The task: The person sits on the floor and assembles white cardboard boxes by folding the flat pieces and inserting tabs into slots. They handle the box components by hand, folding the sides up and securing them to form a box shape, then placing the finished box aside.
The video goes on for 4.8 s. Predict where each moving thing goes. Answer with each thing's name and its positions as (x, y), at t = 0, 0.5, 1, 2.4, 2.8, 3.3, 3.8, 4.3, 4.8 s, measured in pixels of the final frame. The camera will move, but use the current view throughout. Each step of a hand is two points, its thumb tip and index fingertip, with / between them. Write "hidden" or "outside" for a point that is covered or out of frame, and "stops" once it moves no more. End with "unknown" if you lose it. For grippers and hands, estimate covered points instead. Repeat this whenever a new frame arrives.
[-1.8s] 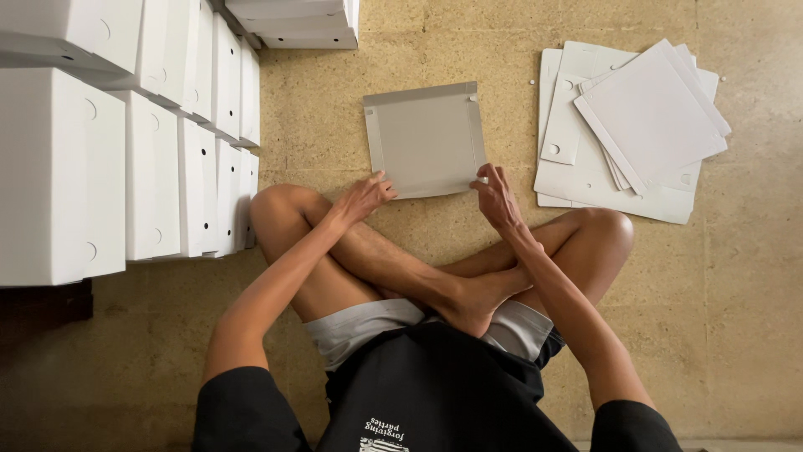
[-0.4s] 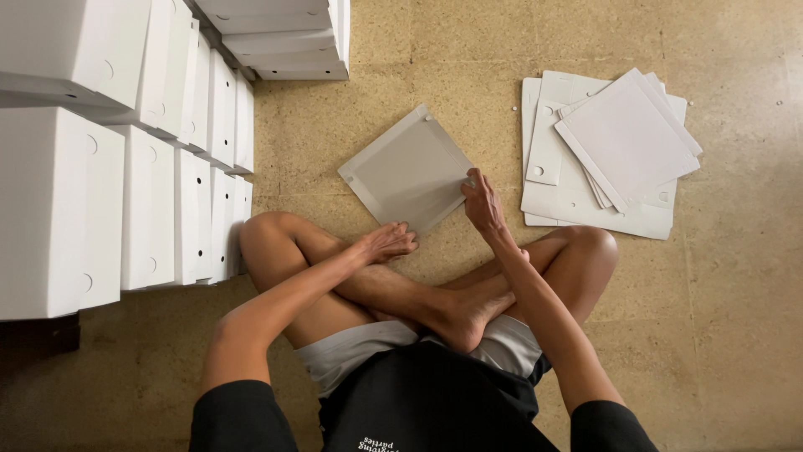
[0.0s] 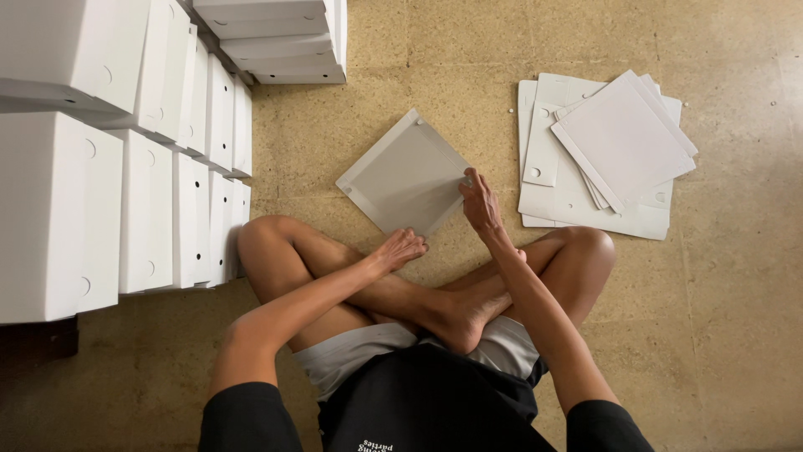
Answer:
white and grey cardboard box lid: (404, 177) (406, 178) (406, 179) (402, 173) (404, 166) (410, 157) (400, 155) (412, 153) (415, 146)
left hand: (408, 251)/(417, 250) (411, 245)/(433, 233) (412, 249)/(419, 247) (420, 230)/(428, 235) (405, 233)/(390, 223) (411, 220)/(400, 216) (409, 220)/(400, 216) (413, 219)/(402, 215) (414, 212)/(404, 211)
right hand: (467, 192)/(465, 195) (464, 191)/(464, 193) (460, 188)/(458, 182) (446, 235)/(440, 213) (415, 233)/(421, 232) (419, 216)/(423, 220) (418, 212)/(420, 214) stops

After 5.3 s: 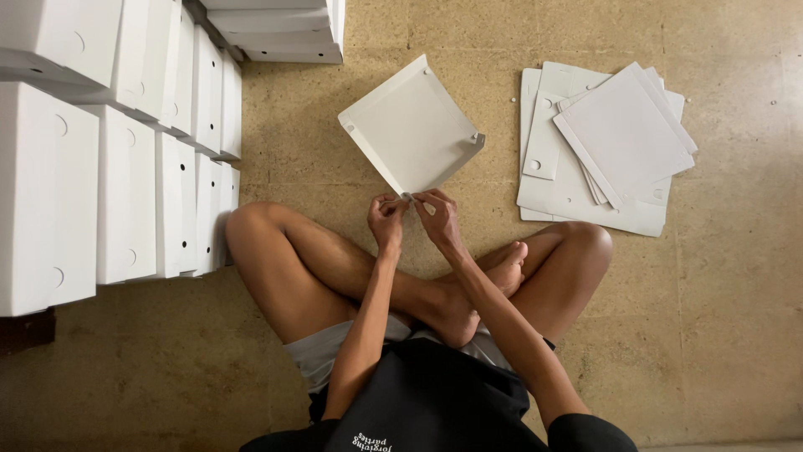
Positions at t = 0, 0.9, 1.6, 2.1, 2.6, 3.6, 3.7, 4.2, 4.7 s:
white and grey cardboard box lid: (412, 128) (416, 126) (411, 131) (411, 132) (408, 137) (404, 140) (404, 139) (394, 142) (396, 144)
left hand: (409, 202)/(396, 197) (407, 200)/(392, 196) (412, 203)/(405, 200) (411, 202)/(405, 199) (417, 201)/(403, 193) (414, 211)/(409, 208) (416, 206)/(411, 208) (415, 206)/(415, 204) (423, 212)/(414, 209)
right hand: (417, 198)/(411, 195) (415, 199)/(410, 193) (416, 202)/(410, 199) (418, 200)/(411, 197) (417, 194)/(420, 191) (416, 203)/(417, 202) (415, 206)/(418, 203) (425, 198)/(423, 196) (429, 208)/(427, 204)

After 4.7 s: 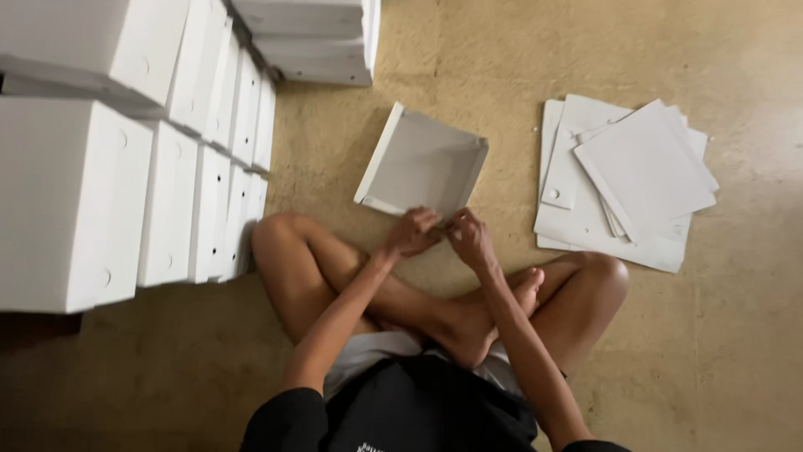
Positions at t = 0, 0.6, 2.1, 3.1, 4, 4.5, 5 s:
white and grey cardboard box lid: (422, 164) (431, 169) (421, 152) (412, 149) (410, 156) (406, 164) (406, 168)
left hand: (445, 233)/(436, 229) (369, 210)/(382, 199) (412, 209)/(406, 215) (428, 213)/(434, 207) (435, 210)/(440, 208) (425, 220)/(430, 213) (427, 223)/(426, 208)
right hand: (450, 229)/(449, 225) (384, 225)/(385, 211) (429, 216)/(441, 217) (434, 210)/(433, 215) (436, 212)/(439, 220) (428, 226)/(427, 234) (421, 226)/(432, 229)

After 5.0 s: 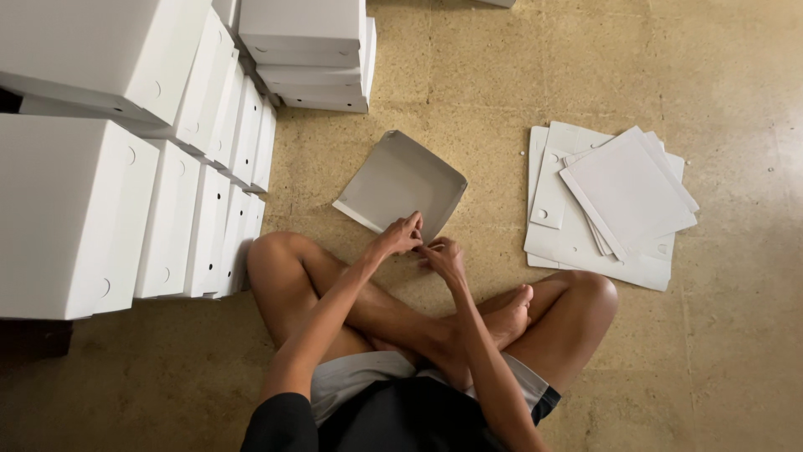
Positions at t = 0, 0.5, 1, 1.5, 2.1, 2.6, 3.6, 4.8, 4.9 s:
white and grey cardboard box lid: (400, 190) (399, 189) (404, 195) (414, 207) (416, 207) (421, 211) (438, 210) (446, 202) (448, 199)
left hand: (421, 243)/(419, 229) (420, 243)/(426, 241) (414, 257)/(421, 251) (354, 219)/(343, 207) (368, 245)/(366, 229) (373, 247)/(370, 232) (390, 239)/(399, 228) (396, 237)/(384, 226) (397, 235)/(385, 225)
right hand: (414, 245)/(424, 248) (422, 244)/(427, 251) (420, 249)/(429, 256) (458, 248)/(466, 240) (392, 271)/(394, 245) (377, 250)/(389, 257) (388, 251)/(390, 243) (401, 242)/(402, 233) (402, 240)/(403, 230)

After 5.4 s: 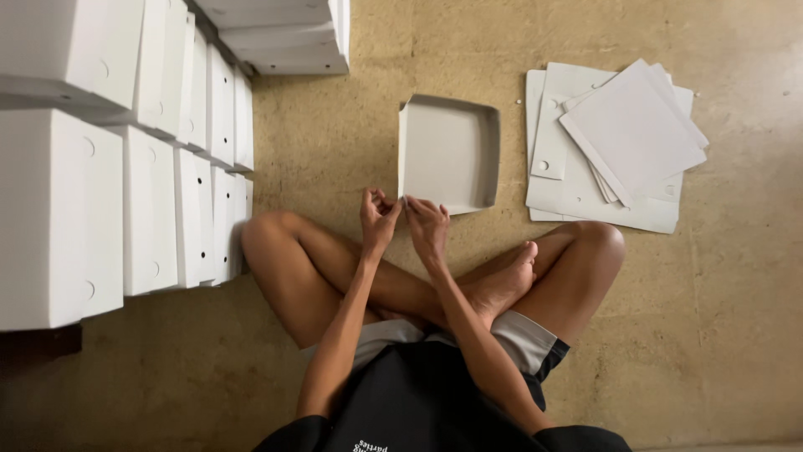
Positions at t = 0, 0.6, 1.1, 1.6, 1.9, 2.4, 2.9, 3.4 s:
white and grey cardboard box lid: (449, 153) (457, 153) (446, 154) (452, 154) (446, 154) (449, 154) (441, 159) (444, 170)

